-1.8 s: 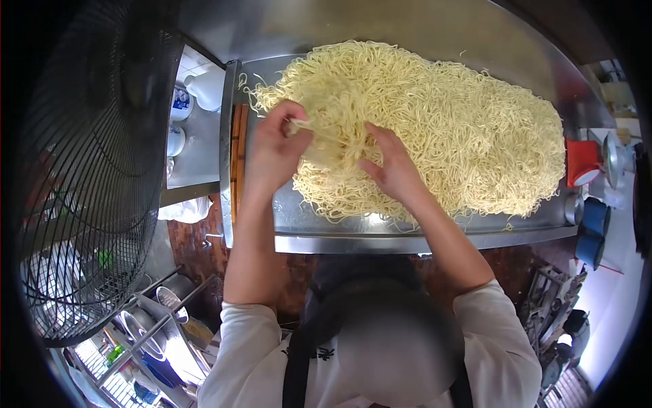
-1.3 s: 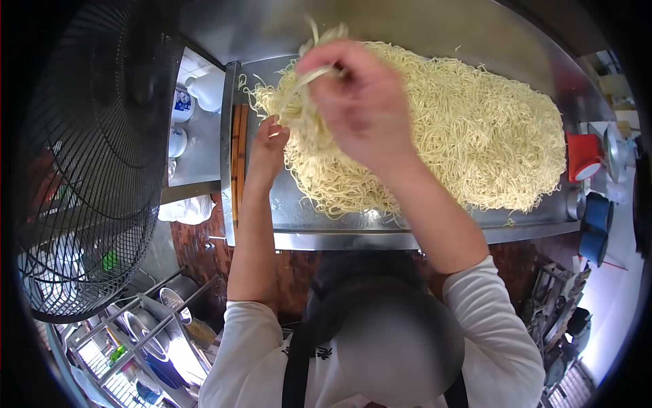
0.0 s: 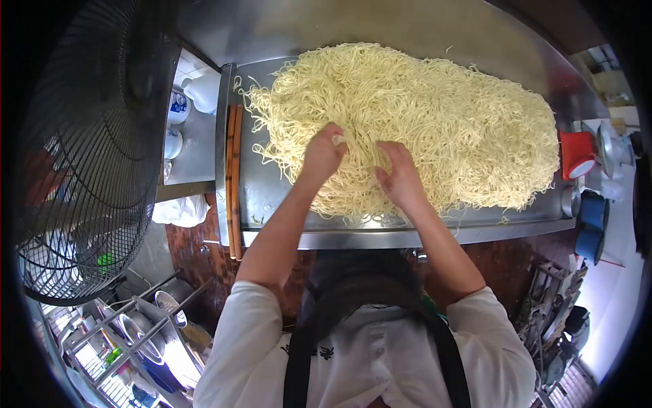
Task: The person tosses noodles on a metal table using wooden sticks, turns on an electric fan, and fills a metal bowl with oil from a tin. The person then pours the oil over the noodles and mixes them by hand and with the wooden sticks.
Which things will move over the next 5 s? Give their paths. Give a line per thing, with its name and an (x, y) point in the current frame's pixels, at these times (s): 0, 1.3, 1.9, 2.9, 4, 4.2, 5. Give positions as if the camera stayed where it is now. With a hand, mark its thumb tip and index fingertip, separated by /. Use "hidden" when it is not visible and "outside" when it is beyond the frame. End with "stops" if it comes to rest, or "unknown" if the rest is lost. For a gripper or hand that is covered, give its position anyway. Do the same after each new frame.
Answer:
pile of yellow noodles: (405, 131) (422, 133) (516, 136) stops
small metal bowl: (570, 201) (570, 201) (570, 201) (570, 201) (598, 219) (605, 225) (613, 200)
metal ladle: hidden hidden hidden (591, 219) (613, 226) (616, 225) (623, 205)
left hand: (344, 147)/(338, 137) (334, 178)/(325, 160) (355, 165)/(339, 129) (578, 219)/(572, 212) (604, 217)/(601, 215) (609, 219)/(607, 216) (617, 202)/(615, 202)
right hand: (379, 169)/(381, 146) (338, 170)/(337, 158) (424, 190)/(428, 173) (576, 290)/(581, 284) (612, 238)/(611, 234) (615, 237)/(613, 236) (621, 209)/(619, 207)

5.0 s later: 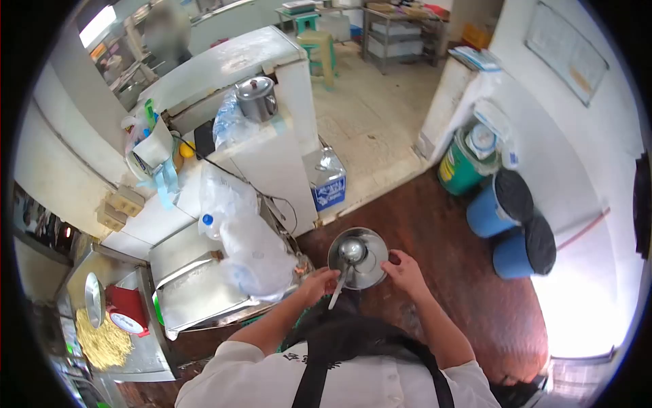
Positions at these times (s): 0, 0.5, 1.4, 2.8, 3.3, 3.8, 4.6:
small metal bowl: (358, 258) (373, 195) (331, 216) (326, 213) (337, 226) (342, 238) (352, 257)
metal ladle: (346, 265) (366, 183) (326, 212) (319, 210) (331, 221) (338, 232) (347, 251)
blue Royal Ace oil tin: (326, 180) (326, 180) (323, 174) (331, 182) (328, 188) (331, 196) (342, 215)
left hand: (336, 271)/(339, 272) (359, 203)/(360, 199) (333, 227)/(329, 229) (327, 219)/(326, 221) (339, 231)/(337, 235) (345, 244)/(343, 245) (358, 261)/(356, 261)
right hand: (383, 264)/(392, 252) (395, 181)/(393, 175) (330, 172)/(326, 168) (314, 167)/(315, 167) (330, 188)/(334, 188) (340, 205)/(346, 206) (357, 234)/(364, 236)

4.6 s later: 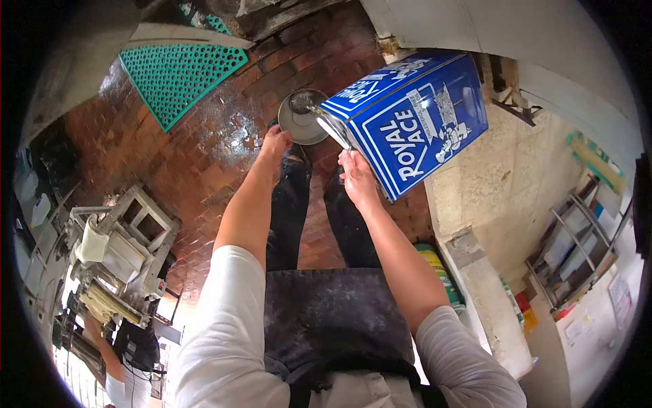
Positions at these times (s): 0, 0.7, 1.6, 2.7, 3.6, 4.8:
small metal bowl: (305, 116) (302, 114) (302, 114) (360, 114) hidden hidden
metal ladle: (312, 110) (308, 111) (311, 114) (379, 120) hidden hidden
blue Royal Ace oil tin: (405, 120) (400, 123) (404, 119) (467, 108) hidden hidden
left hand: (291, 133)/(292, 126) (291, 132)/(291, 129) (292, 133)/(291, 128) (327, 145)/(329, 131) (43, 289)/(42, 277) unknown
right hand: (347, 150)/(343, 162) (335, 150)/(334, 156) (339, 150)/(337, 164) (501, 96)/(498, 95) unknown

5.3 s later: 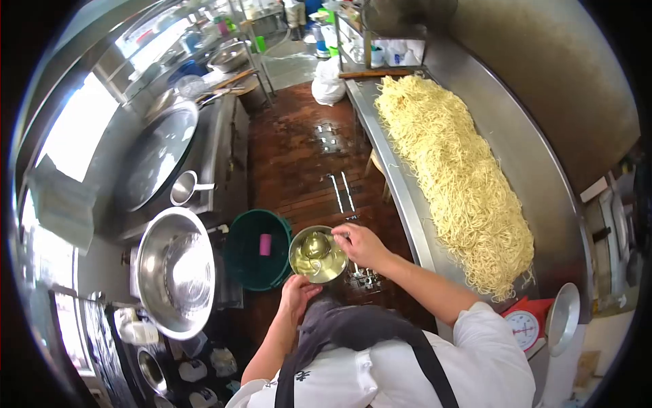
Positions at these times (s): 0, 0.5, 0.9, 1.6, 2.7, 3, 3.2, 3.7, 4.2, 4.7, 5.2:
small metal bowl: (318, 254) (336, 124) (370, 81) (406, 76) (483, 164) (496, 206) (502, 176) (405, 69) (396, 55) (418, 76) (478, 179)
metal ladle: (325, 243) (343, 92) (385, 65) (412, 69) (488, 156) (504, 192) (510, 152) (411, 52) (400, 47) (425, 70) (482, 185)
left hand: (306, 277)/(308, 275) (323, 135)/(323, 142) (362, 85)/(359, 94) (405, 74)/(400, 83) (485, 162)/(476, 164) (503, 204)/(494, 206) (509, 175)/(501, 178) (404, 65)/(397, 71) (399, 57)/(391, 58) (422, 80)/(415, 74) (463, 168)/(461, 174)
right hand: (337, 238)/(336, 233) (362, 119)/(362, 121) (408, 81)/(403, 86) (437, 92)/(433, 92) (490, 191)/(488, 194) (508, 224)/(505, 227) (508, 183)/(506, 186) (418, 75)/(417, 77) (410, 64)/(409, 65) (434, 91)/(432, 92) (464, 196)/(466, 217)

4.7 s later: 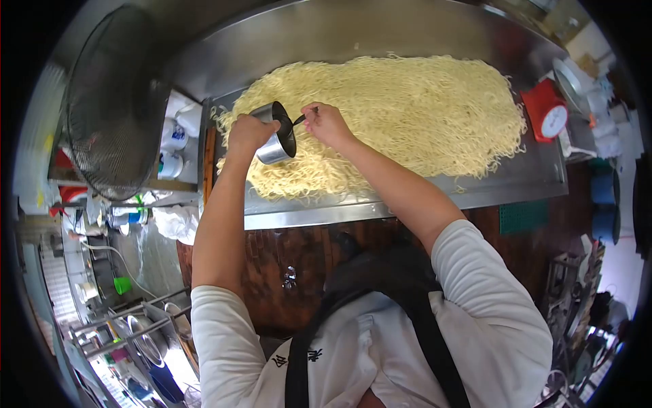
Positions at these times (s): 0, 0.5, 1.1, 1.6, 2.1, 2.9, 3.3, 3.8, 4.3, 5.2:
pile of yellow noodles: (382, 120) (382, 120) (382, 120) (382, 120) (359, 129) (366, 132) (357, 129) (355, 131) (352, 130) (362, 133)
small metal bowl: (273, 133) (469, 118) (537, 162) stops
metal ladle: (294, 123) (499, 130) (524, 141) (541, 149) hidden hidden hidden hidden hidden hidden
left hand: (276, 125)/(255, 132) (443, 126)/(442, 129) (487, 168)/(476, 152) (269, 143)/(259, 141) (253, 139)/(249, 135) (259, 129)/(256, 126) (214, 124)/(205, 118) (220, 143)/(215, 130) (211, 132)/(207, 121) (254, 152)/(249, 146)
right hand: (305, 111)/(302, 115) (473, 143)/(476, 142) (535, 168)/(531, 166) (476, 145)/(476, 139) (284, 149)/(283, 135) (274, 134)/(268, 118) (273, 120)/(262, 99) (248, 112)/(242, 93) (237, 125)/(234, 110) (279, 144)/(273, 128)

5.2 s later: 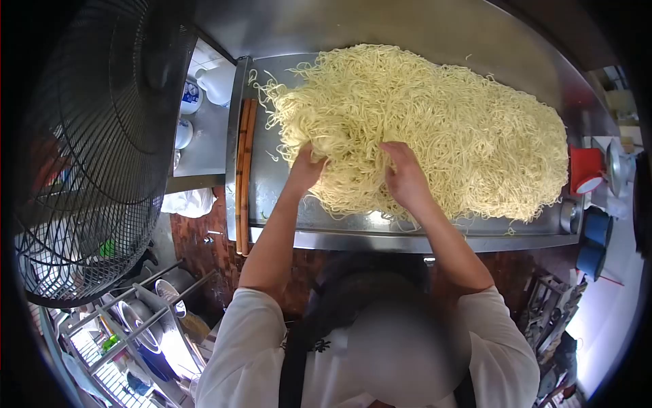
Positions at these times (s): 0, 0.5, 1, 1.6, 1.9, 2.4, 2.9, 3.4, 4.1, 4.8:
pile of yellow noodles: (418, 135) (426, 138) (429, 138) (431, 139) (425, 136) (425, 136) (425, 134) (411, 131) stops
left hand: (327, 156)/(317, 143) (299, 135)/(289, 118) (326, 131)/(320, 113) (325, 128)/(321, 114) (290, 139)/(274, 113) (300, 123)/(294, 100) (311, 136)/(293, 106) (342, 178)/(341, 169) (361, 131)/(359, 112) (318, 102)/(319, 85)
right hand: (389, 171)/(386, 146) (382, 131)/(382, 114) (353, 150)/(344, 132) (351, 147)/(348, 127) (392, 139)/(392, 117) (365, 149)/(365, 122) (338, 158)/(327, 128) (366, 180)/(357, 158) (399, 153)/(398, 136) (367, 92)/(355, 82)

